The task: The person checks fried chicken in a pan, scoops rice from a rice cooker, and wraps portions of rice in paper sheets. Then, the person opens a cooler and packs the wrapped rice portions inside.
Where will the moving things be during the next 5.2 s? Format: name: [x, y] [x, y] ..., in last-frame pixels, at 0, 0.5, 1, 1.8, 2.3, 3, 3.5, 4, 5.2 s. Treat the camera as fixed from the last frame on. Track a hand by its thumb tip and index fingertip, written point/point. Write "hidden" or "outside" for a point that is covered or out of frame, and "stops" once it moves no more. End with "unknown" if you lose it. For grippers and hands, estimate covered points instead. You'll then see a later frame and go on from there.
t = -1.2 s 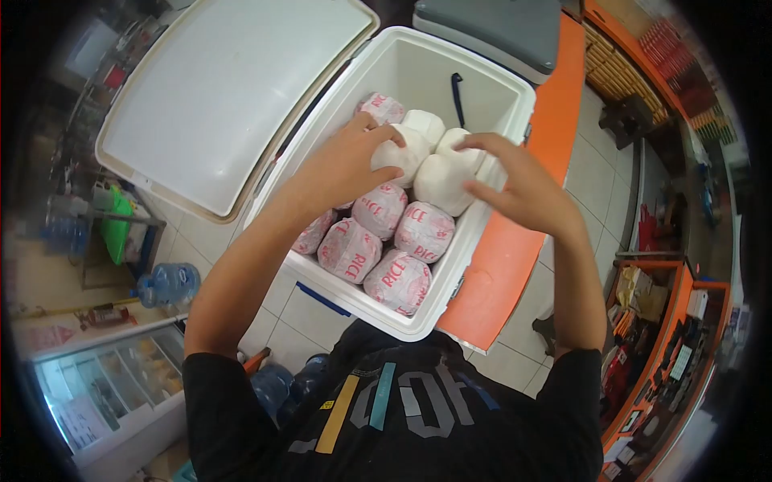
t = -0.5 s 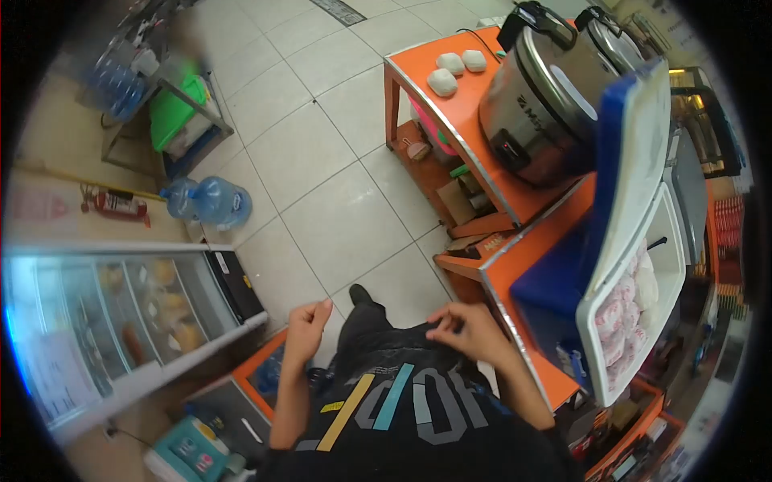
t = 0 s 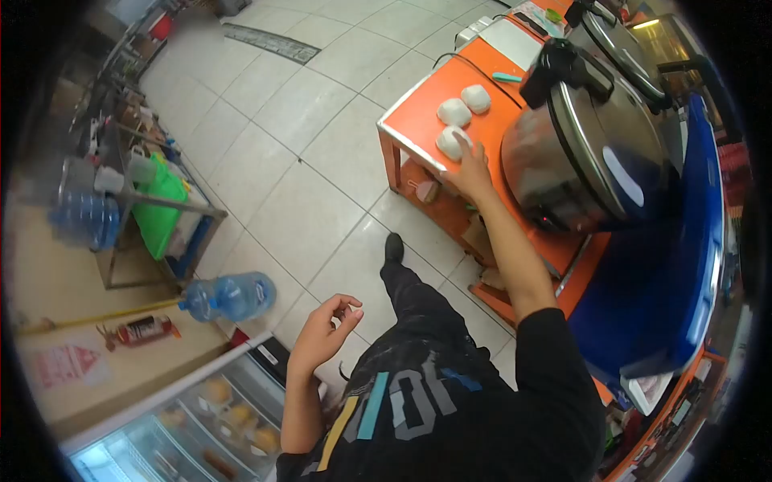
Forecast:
white paper-wrapped rice portion: [452, 142] [471, 136] [487, 210] outside [708, 386] [689, 314] [688, 308] [693, 324] hidden
white paper-wrapped rice portion: [454, 113] [454, 113] [451, 128] [567, 454] [706, 368] [691, 301] [681, 296] hidden hidden
left hand: [360, 312]/[358, 306] [442, 125]/[447, 100] [469, 126]/[470, 132] [580, 448]/[574, 446] [717, 373]/[719, 339] [685, 310]/[689, 300] [687, 289]/[684, 279] [690, 294]/[690, 279] [396, 243]/[393, 238]
right hand: [446, 174]/[460, 135] [473, 163]/[465, 160] [473, 274]/[479, 244] outside/[559, 472] [698, 382]/[709, 364] [687, 312]/[688, 291] [685, 308]/[689, 286] [692, 326]/[703, 307] [464, 105]/[475, 80]

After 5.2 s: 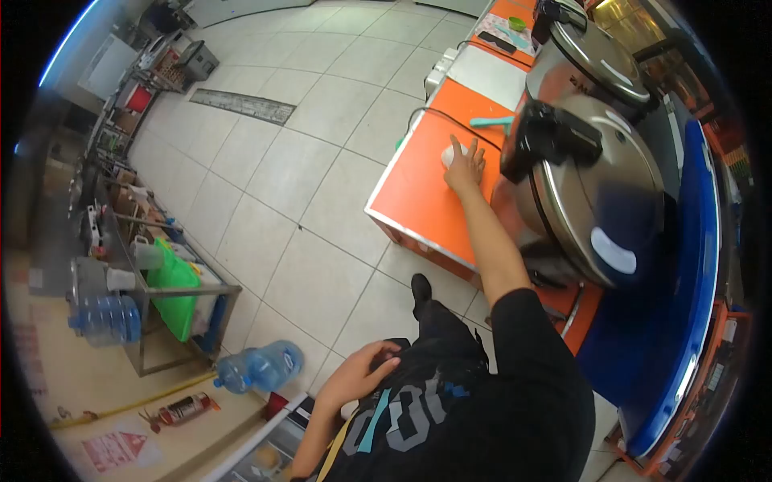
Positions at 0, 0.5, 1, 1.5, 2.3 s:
white paper-wrapped rice portion: [454, 157] [419, 290] [475, 479] outside [688, 392]
left hand: [399, 361]/[397, 349] [368, 305]/[376, 304] [500, 468]/[500, 461] [639, 448]/[657, 432] [672, 429]/[673, 427]
right hand: [445, 172]/[452, 141] [446, 281]/[428, 264] outside/[496, 474] outside [697, 392]/[693, 376]

